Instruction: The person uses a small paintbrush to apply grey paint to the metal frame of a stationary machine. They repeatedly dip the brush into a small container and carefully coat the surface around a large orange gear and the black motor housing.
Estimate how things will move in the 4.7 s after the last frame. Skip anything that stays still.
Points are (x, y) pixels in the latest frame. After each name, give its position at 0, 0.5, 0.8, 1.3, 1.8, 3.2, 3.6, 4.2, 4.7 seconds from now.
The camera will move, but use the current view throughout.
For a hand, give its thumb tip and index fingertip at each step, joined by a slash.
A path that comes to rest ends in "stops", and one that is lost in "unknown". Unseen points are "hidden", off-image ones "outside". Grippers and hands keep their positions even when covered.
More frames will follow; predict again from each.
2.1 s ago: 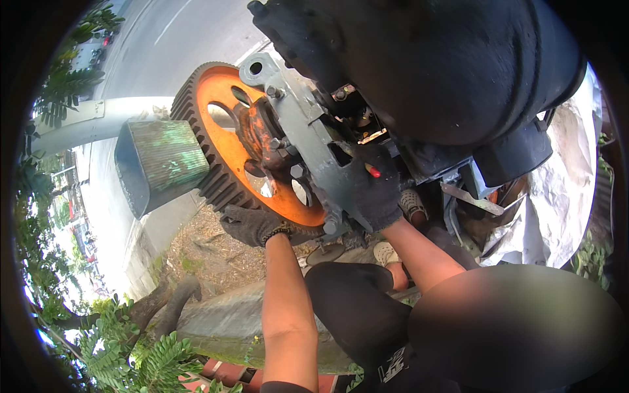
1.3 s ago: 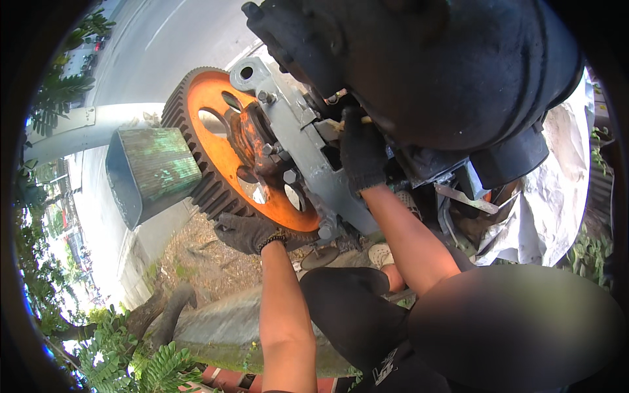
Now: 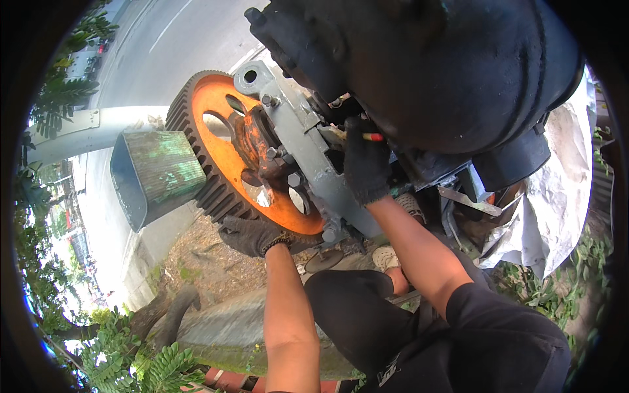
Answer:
small paintbrush with red-tipped handle: (352, 137) (349, 144) (347, 138) (343, 136) (340, 123) (350, 139) (350, 136) (332, 130) hidden
right hand: (346, 140)/(347, 127) (354, 146)/(351, 132) (346, 139)/(345, 130) (346, 135)/(346, 124) (342, 125)/(343, 119) (355, 133)/(354, 128) (349, 131)/(348, 127) (338, 127)/(342, 114) (343, 137)/(346, 130)

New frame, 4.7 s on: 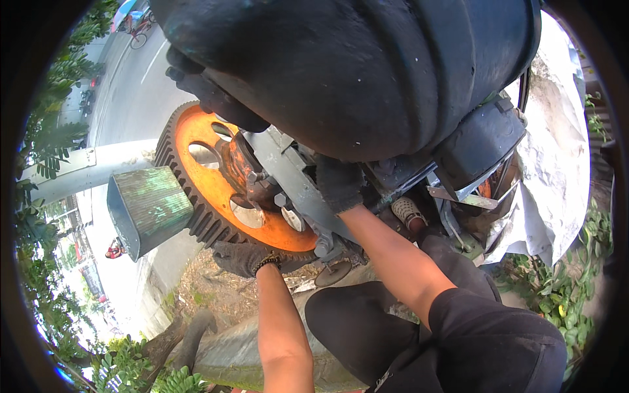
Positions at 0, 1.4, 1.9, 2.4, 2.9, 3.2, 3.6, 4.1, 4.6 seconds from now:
small paintbrush with red-tipped handle: hidden hidden hidden (305, 157) (309, 157) (311, 157) (313, 158) (305, 152) (314, 138)
right hand: (312, 158)/(314, 150) (305, 151)/(309, 143) (307, 155)/(313, 147) (311, 155)/(308, 144) (303, 167)/(301, 154) (310, 157)/(310, 140) (320, 157)/(322, 146) (323, 154)/(321, 141) (312, 144)/(316, 132)

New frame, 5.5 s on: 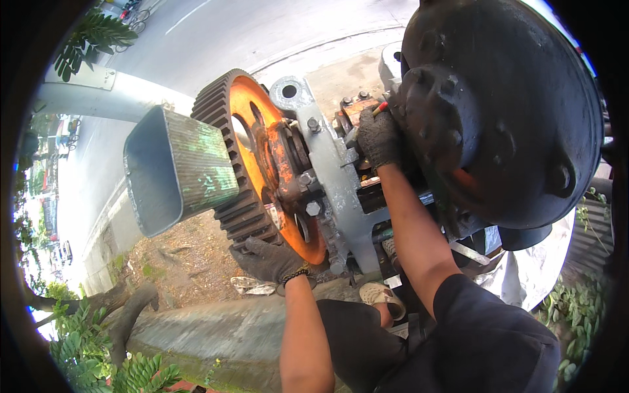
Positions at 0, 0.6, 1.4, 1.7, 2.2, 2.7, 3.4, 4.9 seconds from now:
small paintbrush with red-tipped handle: (364, 122) (362, 122) (362, 118) (359, 130) (361, 139) (347, 133) (357, 131) (373, 223)
right hand: (366, 110)/(370, 116) (358, 112)/(371, 108) (360, 117)/(362, 110) (362, 127)/(364, 120) (359, 135)/(359, 119) (354, 128)/(356, 120) (355, 126)/(357, 119) (370, 237)/(367, 219)

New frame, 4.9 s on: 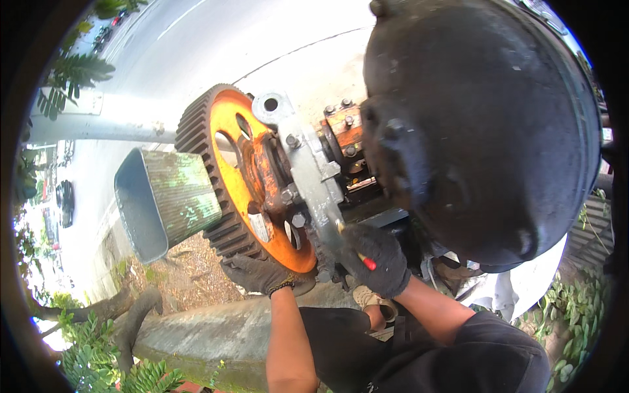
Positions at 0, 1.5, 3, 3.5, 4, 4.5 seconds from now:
small paintbrush with red-tipped handle: (349, 241) (376, 212) (357, 178) (354, 166) (341, 160) hidden
right hand: (347, 253)/(342, 237) (358, 217)/(360, 197) (356, 172)/(355, 165) (356, 152)/(360, 152) (339, 158)/(345, 155) (348, 161)/(350, 159)

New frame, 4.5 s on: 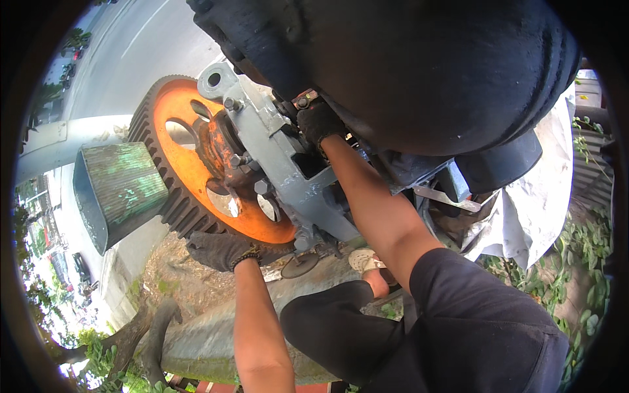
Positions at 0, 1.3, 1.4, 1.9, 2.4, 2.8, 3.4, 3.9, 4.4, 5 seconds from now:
left hand: (198, 226)/(194, 235) (211, 227)/(191, 233) (210, 229)/(190, 235) (194, 225)/(191, 237) (201, 223)/(190, 237) (202, 223)/(191, 235) (211, 227)/(187, 235) (210, 225)/(189, 234) (202, 228)/(188, 238) (194, 232)/(194, 236)

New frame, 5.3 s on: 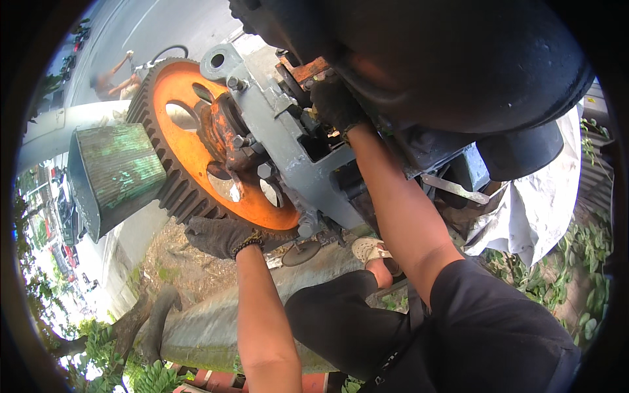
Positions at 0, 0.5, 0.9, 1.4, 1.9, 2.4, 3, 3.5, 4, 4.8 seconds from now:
small paintbrush with red-tipped handle: hidden hidden hidden hidden hidden (331, 149) (336, 162) (325, 150) (347, 182) (372, 224)
left hand: (201, 210)/(191, 221) (214, 202)/(202, 209) (197, 212)/(193, 219) (193, 217)/(191, 224) (201, 208)/(193, 218) (196, 209)/(196, 214) stops
right hand: (321, 102)/(321, 96) (325, 91)/(328, 94) (321, 97)/(327, 96) (310, 106)/(313, 105) (310, 111)/(314, 104) (331, 158)/(326, 146) (340, 168)/(330, 155) (328, 157)/(320, 144) (367, 207)/(348, 192) (389, 269)/(366, 237)

